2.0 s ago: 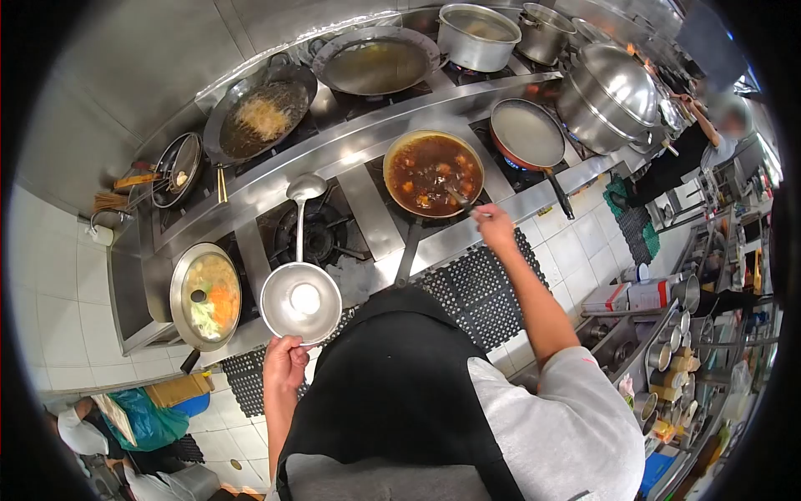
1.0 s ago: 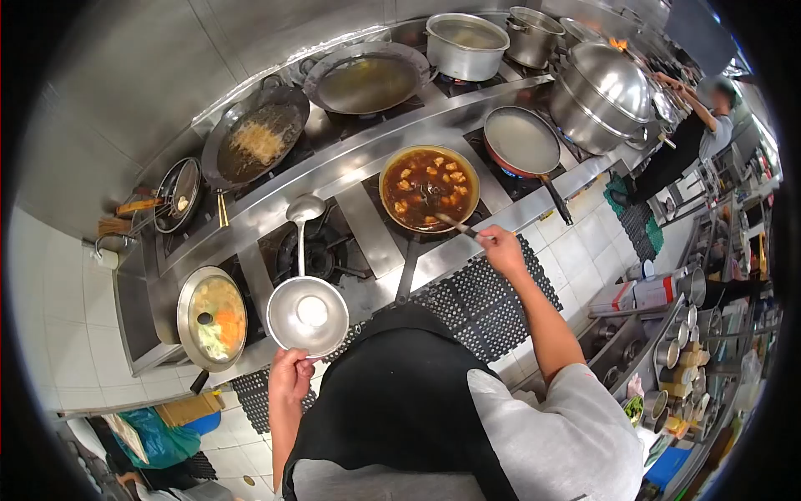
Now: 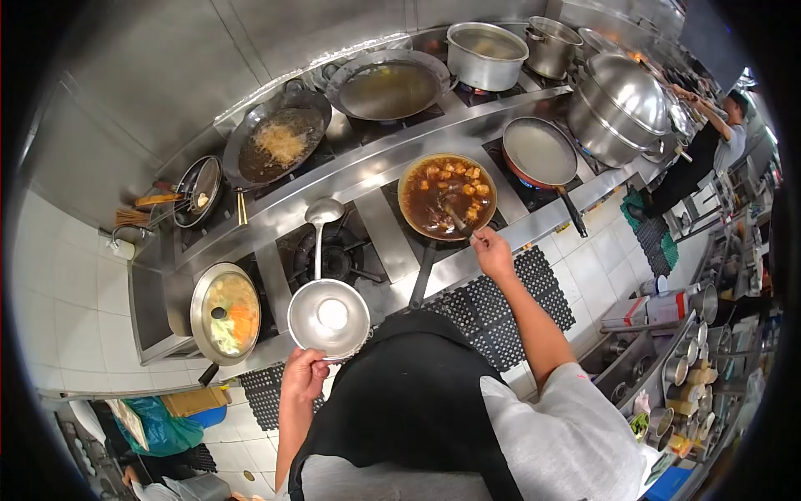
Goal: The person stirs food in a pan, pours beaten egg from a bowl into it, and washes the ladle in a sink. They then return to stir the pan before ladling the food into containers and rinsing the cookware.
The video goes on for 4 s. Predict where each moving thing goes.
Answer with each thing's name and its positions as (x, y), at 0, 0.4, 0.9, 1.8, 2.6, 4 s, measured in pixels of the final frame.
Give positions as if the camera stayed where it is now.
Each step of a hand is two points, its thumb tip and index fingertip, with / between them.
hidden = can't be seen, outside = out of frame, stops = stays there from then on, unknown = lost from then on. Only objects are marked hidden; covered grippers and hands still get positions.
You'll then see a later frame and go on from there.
small empty steel bowl: (328, 319) (329, 322) (328, 319) (325, 323) (318, 322) (316, 335)
metal spoon with dark handle band: (466, 229) (468, 225) (459, 231) (489, 236) (484, 227) (454, 213)
left hand: (320, 353)/(317, 340) (321, 355)/(315, 342) (321, 352)/(317, 341) (318, 357)/(316, 345) (314, 356)/(310, 344) (312, 367)/(308, 354)
right hand: (476, 241)/(480, 234) (478, 238)/(480, 234) (484, 247)/(485, 241) (505, 243)/(508, 242) (502, 240)/(505, 236) (492, 223)/(484, 216)

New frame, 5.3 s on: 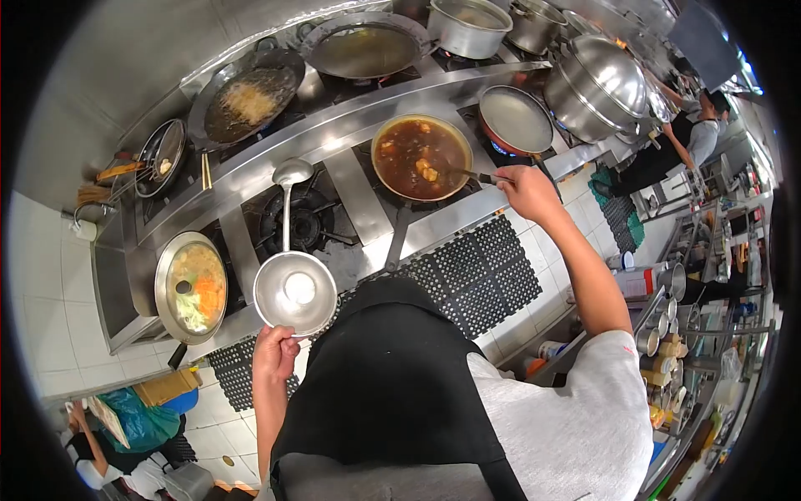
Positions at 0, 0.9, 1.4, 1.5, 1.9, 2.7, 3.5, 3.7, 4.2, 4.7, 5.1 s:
small empty steel bowl: (294, 294) (221, 311) (170, 377) (151, 385) (79, 368) (139, 306) stops
metal spoon with dark handle band: (476, 175) (446, 212) stops
wire mesh strainer with metal handle: (164, 153) (164, 153) (164, 153) (164, 153) (164, 153) (164, 153) (163, 160) (141, 177) (110, 194) (139, 240) (122, 227)
glass lid with black knob: (190, 287) (190, 287) (190, 287) (190, 287) (190, 287) (190, 287) (190, 287) (190, 287) (190, 287) (202, 310) (197, 308)
small pale fried food pieces: (164, 167) (164, 167) (164, 167) (164, 167) (164, 167) (164, 167) (167, 165) (147, 180) (117, 200) (145, 258) (157, 282)
left hand: (290, 330)/(287, 315) (240, 338)/(240, 324) (195, 388)/(195, 375) (181, 389)/(182, 379) (117, 360)/(114, 352) (151, 311)/(152, 315) (118, 207)/(120, 205) (115, 219)/(117, 223) (93, 248)/(95, 256) (114, 297)/(114, 300) (109, 299)/(111, 303)
right hand: (503, 185)/(500, 176) (469, 236)/(463, 242) (404, 329)/(403, 335) (401, 349)/(400, 356) (403, 401)/(404, 407) (291, 416)/(304, 414) (311, 452)/(312, 453) (331, 443)/(335, 443) (178, 297)/(173, 285) (185, 315)/(178, 299) (182, 311)/(177, 299)

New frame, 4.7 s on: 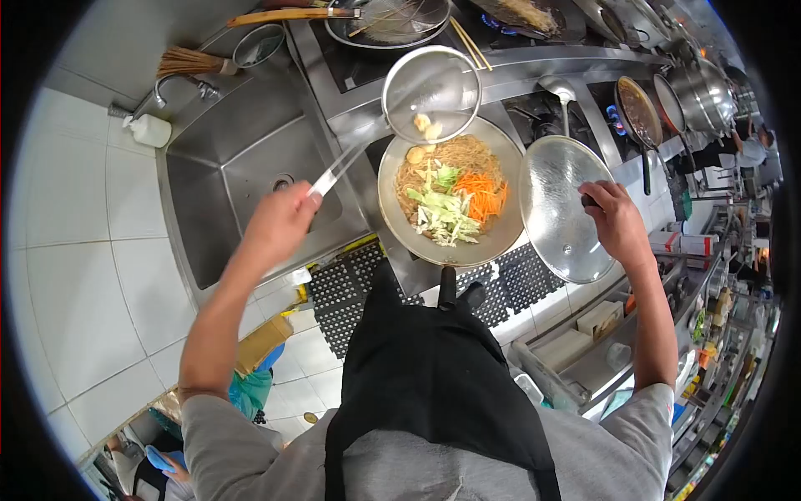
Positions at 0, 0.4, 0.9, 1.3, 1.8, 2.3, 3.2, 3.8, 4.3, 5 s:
wire mesh strainer with metal handle: (431, 95) (401, 63) (329, 56) (498, 64) (675, 128) (611, 8) (548, 3) (528, 6) (545, 3) outside
glass lid with black knob: (571, 209) (541, 208) (453, 188) (467, 190) stops
small pale fried food pieces: (427, 127) (452, 169) hidden hidden hidden hidden hidden hidden hidden hidden
bunch of fried spring rolls: (527, 14) (527, 14) (527, 14) (527, 14) (527, 14) (527, 14) (533, 4) (511, 3) outside outside
left hand: (316, 197)/(306, 206) (302, 203)/(295, 214) (254, 224)/(264, 244) (416, 258)/(417, 268) (664, 285)/(662, 289) (458, 273)/(457, 280) (538, 336)/(532, 335) (602, 335)/(601, 332) (622, 418)/(620, 411) (632, 422)/(631, 424)
right hand: (592, 211)/(586, 190) (560, 209)/(552, 192) (465, 194)/(447, 177) (494, 242)/(490, 222) (669, 257)/(658, 256) (651, 93)/(647, 92) (612, 40)/(617, 44) (603, 40)/(597, 40) (566, 37)/(564, 40) (599, 17)/(589, 16)

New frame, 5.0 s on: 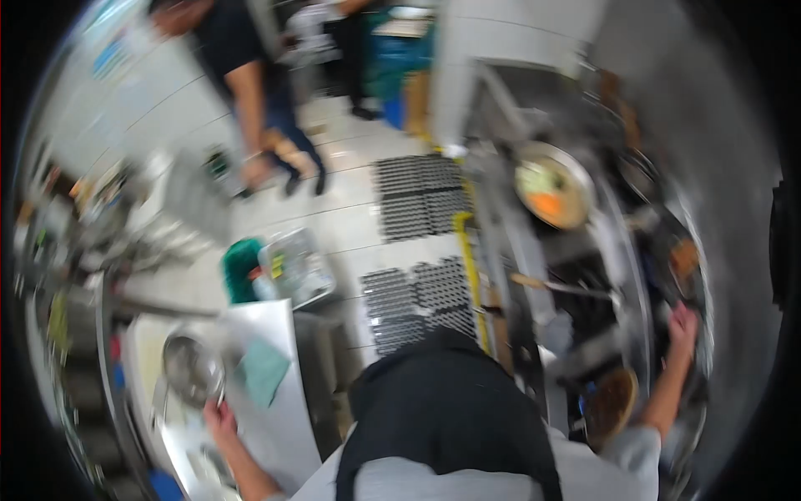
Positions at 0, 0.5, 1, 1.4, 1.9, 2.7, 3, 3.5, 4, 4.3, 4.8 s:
wire mesh strainer with metal handle: (683, 263) (680, 277) (716, 266) (716, 260) (699, 279) (676, 265) (666, 260) (678, 274) (664, 190) (642, 180) (642, 180)
large steel mixing bowl: (194, 368) (405, 260) (693, 246) (684, 256) (662, 244) (361, 301) (241, 346) (195, 354) hidden hidden hidden
bunch of fried spring rolls: (683, 258) (685, 267) (718, 251) (662, 220) (631, 207) (346, 289) (230, 344) (190, 359) hidden hidden hidden
left hand: (213, 397)/(212, 395) (374, 300)/(377, 292) (670, 249)/(669, 246) (667, 261)/(667, 258) (636, 245)/(634, 246) (348, 352)/(348, 347) (260, 383)/(261, 383) (214, 359)/(219, 355) (298, 315)/(303, 320) (317, 286)/(318, 294) (352, 212)/(345, 221)
right hand: (684, 306)/(681, 301) (680, 324)/(680, 323) (710, 351)/(710, 345) (700, 357)/(703, 350) (692, 335)/(691, 337) (676, 317)/(671, 315) (674, 309)/(670, 304) (677, 305)/(676, 303) (661, 209)/(660, 207) (610, 146)/(602, 154) (507, 326)/(505, 326)

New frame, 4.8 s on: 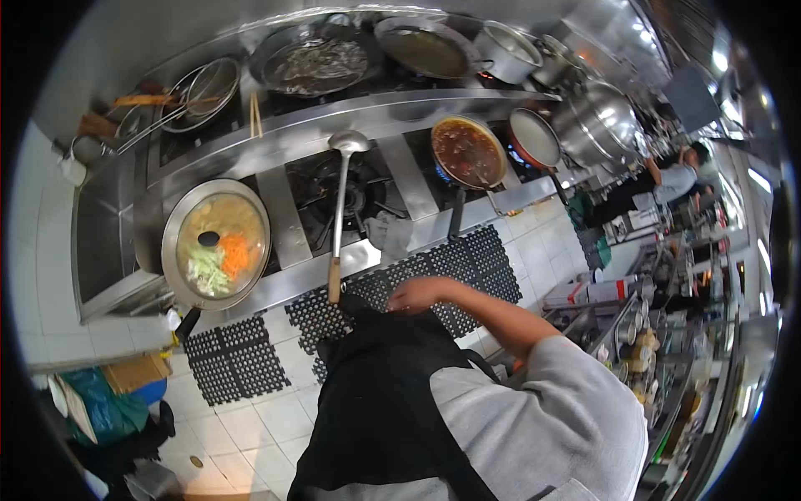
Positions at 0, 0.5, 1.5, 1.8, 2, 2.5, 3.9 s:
metal spoon with dark handle band: (489, 195) (490, 193) (503, 178) (509, 181) (523, 183) (515, 178) (517, 192)
left hand: (302, 460)/(309, 460) (283, 388)/(285, 383) (447, 259)/(437, 262) (450, 240)/(438, 248) (446, 238)/(437, 243) (458, 234)/(455, 238) (444, 236)/(442, 243)
right hand: (398, 314)/(393, 309) (490, 192)/(488, 196) (514, 189)/(515, 189) (514, 188)/(515, 189) (527, 191)/(527, 191) (515, 192)/(513, 185) (511, 204)/(510, 200)

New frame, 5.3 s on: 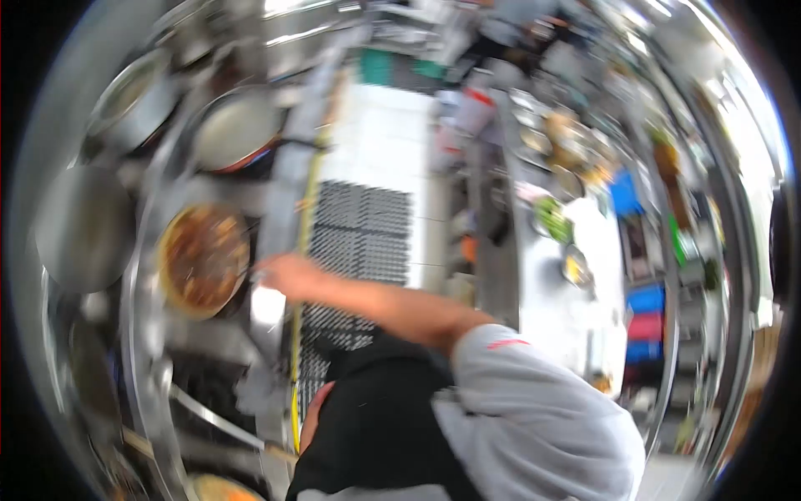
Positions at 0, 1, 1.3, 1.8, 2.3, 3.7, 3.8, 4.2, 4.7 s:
metal spoon with dark handle band: hidden hidden hidden (266, 279) (247, 270) (168, 286) (161, 270) (162, 255) (175, 240)
small steel bowl of egg: (576, 267) (585, 264) (566, 226) (359, 292) (233, 420) (165, 293) (162, 288) (156, 278) (156, 269)
left hand: (321, 395)/(322, 383) (425, 266)/(420, 269) (485, 231)/(481, 232) (320, 292)/(333, 286) (241, 426)/(245, 407) (159, 300)/(173, 297) (159, 296)/(173, 293) (151, 288)/(158, 289) (148, 280)/(157, 281)
right hand: (262, 285)/(257, 267) (573, 288)/(570, 288) (562, 252)/(556, 253) (375, 238)/(374, 250) (267, 261)/(276, 261) (208, 239)/(203, 230) (204, 233)/(200, 225) (203, 215)/(202, 211) (213, 215)/(213, 213)

